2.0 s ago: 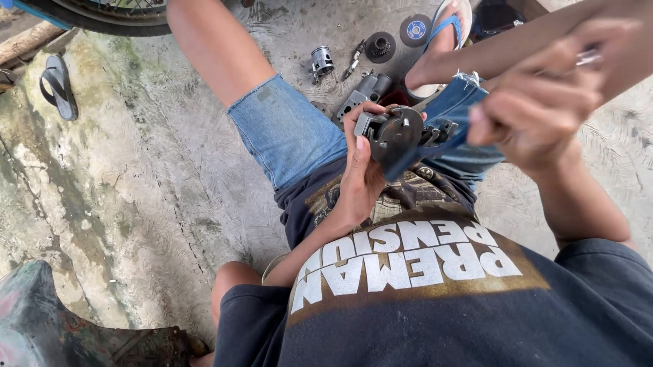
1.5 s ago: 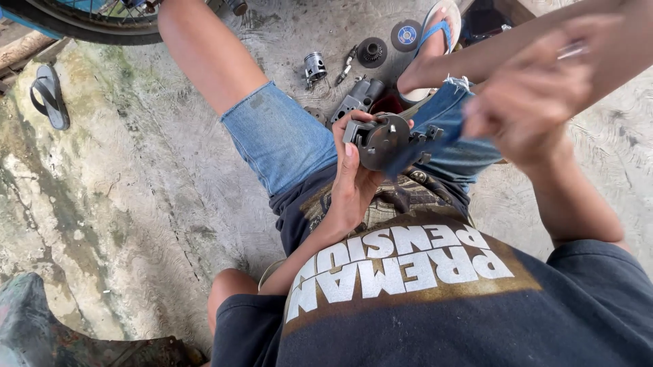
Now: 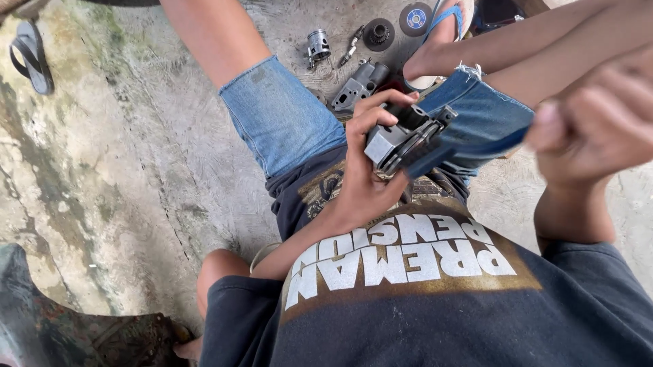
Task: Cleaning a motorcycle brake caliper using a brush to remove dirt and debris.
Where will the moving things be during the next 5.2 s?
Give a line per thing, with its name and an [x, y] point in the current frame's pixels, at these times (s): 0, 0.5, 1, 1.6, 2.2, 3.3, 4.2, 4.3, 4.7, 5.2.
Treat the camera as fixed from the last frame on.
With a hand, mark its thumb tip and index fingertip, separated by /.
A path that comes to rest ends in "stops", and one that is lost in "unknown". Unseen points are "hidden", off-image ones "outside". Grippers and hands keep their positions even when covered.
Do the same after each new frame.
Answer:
blue-handled wire brush: [513, 138] [531, 127] [525, 137] [560, 105] [543, 106] [480, 122] [482, 122] [491, 113] [474, 131] [499, 127]
left hand: [425, 154]/[392, 115] [393, 154]/[380, 101] [388, 161]/[377, 108] [403, 178]/[375, 124] [379, 155]/[383, 110] [373, 144]/[373, 106] [369, 135]/[381, 106] [372, 135]/[384, 105] [378, 138]/[393, 112] [408, 164]/[392, 113]
right hand: [571, 85]/[578, 114] [572, 77]/[579, 111] [570, 78]/[583, 120] [605, 60]/[602, 102] [585, 84]/[583, 105] [503, 66]/[515, 93] [519, 72]/[534, 106] [509, 77]/[522, 104] [504, 86]/[521, 99] unknown

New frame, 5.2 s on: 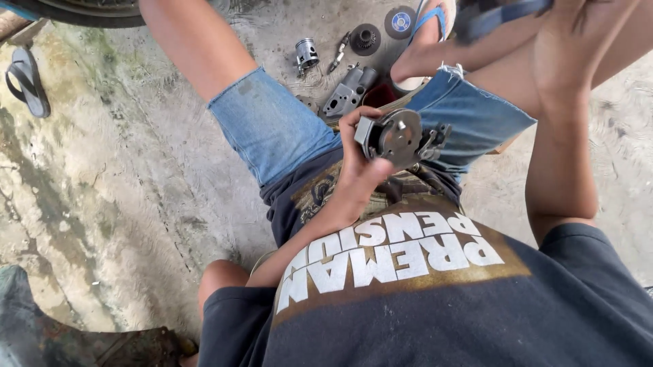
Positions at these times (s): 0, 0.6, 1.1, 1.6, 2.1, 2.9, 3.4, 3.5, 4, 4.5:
grey metal caliper housing with round disc: [396, 139] [403, 145] [389, 158] [379, 170] [381, 169] [375, 166] [381, 178] [386, 184] [386, 182] [389, 180]
blue-handled wire brush: [480, 119] [514, 111] [554, 106] [507, 142] [524, 123] [501, 109] [505, 84] [460, 81] [512, 65] hidden
left hand: [391, 162]/[374, 113] [399, 156]/[395, 117] [403, 174]/[398, 138] [396, 183]/[400, 161] [397, 185]/[400, 161] [393, 173]/[394, 149] [396, 188]/[401, 177] [402, 190]/[409, 187] [398, 195]/[406, 187] [406, 201]/[411, 185]

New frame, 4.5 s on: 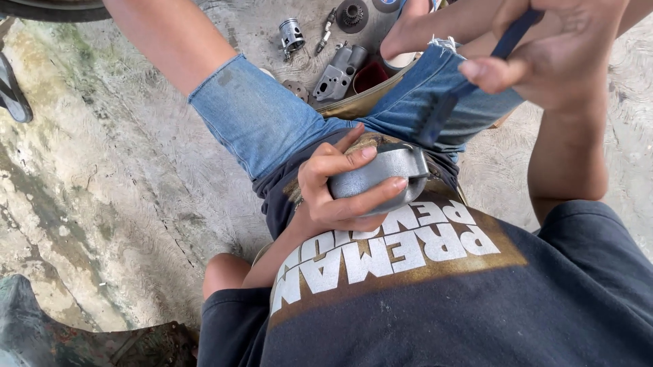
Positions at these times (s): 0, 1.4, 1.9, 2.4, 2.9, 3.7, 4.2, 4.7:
grey metal caliper housing with round disc: [377, 177] [364, 159] [313, 141] [297, 139] [306, 144] [305, 136] [322, 111] [361, 113]
blue-handled wire brush: hidden [444, 82] [442, 115] [429, 135] [434, 116] [456, 126] [462, 56] [423, 91]
left hand: [396, 198]/[400, 184] [385, 166]/[375, 146] [330, 132]/[333, 157] [307, 128]/[317, 149] [316, 132]/[326, 164] [315, 121]/[311, 143] [343, 119]/[285, 83] [371, 134]/[326, 88]

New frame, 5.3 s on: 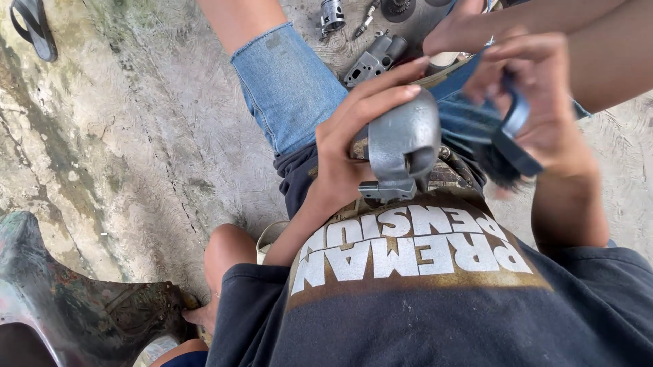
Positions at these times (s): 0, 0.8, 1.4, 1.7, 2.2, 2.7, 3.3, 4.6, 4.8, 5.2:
grey metal caliper housing with round disc: [402, 143] [391, 132] [384, 119] [387, 122] [395, 128] [401, 117] [435, 115] [394, 108] [394, 111] [397, 115]
blue-handled wire brush: [516, 108] [512, 117] [475, 157] [474, 155] [517, 60] [507, 76] [510, 59] [471, 97] [481, 73] [490, 63]
left hand: [436, 158]/[418, 90] [424, 140]/[398, 86] [408, 129]/[379, 73] [408, 128]/[383, 73] [415, 132]/[396, 80] [423, 121]/[399, 68] [401, 116]/[368, 37] [361, 114]/[386, 71] [366, 119]/[386, 72] [367, 118]/[393, 74]
right hand: [489, 172]/[500, 55] [492, 107]/[527, 103] [454, 140]/[494, 137] [451, 138]/[496, 128] [494, 67]/[531, 50] [509, 106]/[488, 71] [476, 140]/[487, 71] [433, 100]/[447, 117] [453, 61]/[466, 87] [469, 52]/[483, 71]

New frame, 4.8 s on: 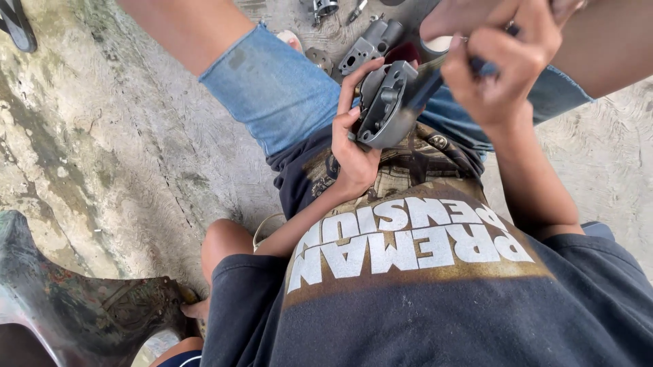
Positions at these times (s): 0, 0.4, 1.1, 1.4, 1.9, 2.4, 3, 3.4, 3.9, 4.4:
grey metal caliper housing with round disc: [388, 104] [391, 108] [405, 110] [406, 116] [408, 121] [409, 114] [418, 105] [412, 124] [401, 104] [400, 100]
blue-handled wire brush: [480, 61] [489, 50] [471, 64] [462, 78] [465, 77] [498, 53] [487, 65] [449, 63] [451, 75] [455, 53]
left hand: [358, 113]/[379, 62] [360, 112]/[387, 64] [383, 98]/[409, 72] [387, 100]/[418, 77] [386, 106]/[420, 76] [378, 101]/[418, 72] [413, 95]/[426, 85] [400, 103]/[423, 101] [392, 87]/[408, 72] [387, 88]/[399, 75]
right hand: [449, 49]/[464, 77] [466, 39]/[482, 58] [443, 75]/[462, 87] [433, 92]/[451, 101] [434, 80]/[455, 99] [443, 64]/[472, 83] [417, 81]/[432, 106] [416, 78]/[433, 87] [409, 88]/[425, 106] [422, 57]/[441, 72]

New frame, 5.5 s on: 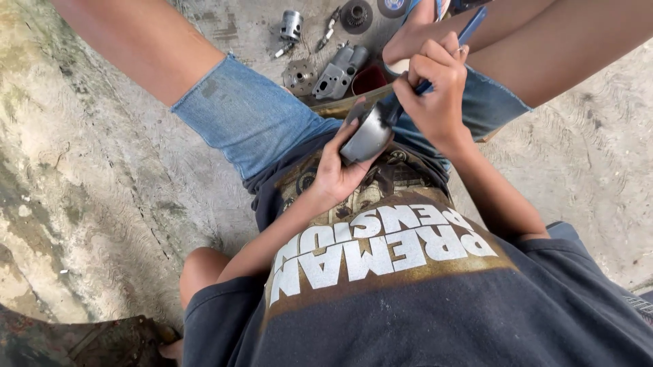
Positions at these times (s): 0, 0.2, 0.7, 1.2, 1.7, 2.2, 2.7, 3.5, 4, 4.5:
grey metal caliper housing with round disc: [365, 135] [361, 124] [365, 121] [365, 118] [366, 118] [362, 125] [361, 120] [365, 117] [357, 117] [353, 116]
blue-handled wire brush: [431, 76] [403, 96] [423, 66] [418, 84] [419, 76] [426, 78] [413, 87] [418, 71] [398, 89] [411, 67]
left hand: [357, 127]/[361, 99] [356, 112]/[359, 94] [356, 104]/[360, 98] [357, 107]/[360, 104] [352, 109]/[361, 108] [350, 115]/[362, 114] [349, 110]/[358, 113] [350, 109]/[357, 105] [349, 108]/[355, 104] [336, 110]/[352, 109]
right hand: [403, 77]/[418, 91] [369, 101]/[383, 118] [389, 71]/[400, 86] [387, 85]/[399, 102] [390, 85]/[402, 97] [393, 81]/[407, 96] [379, 95]/[392, 110] [385, 75]/[397, 89] [364, 94]/[376, 109] [377, 70]/[390, 87]

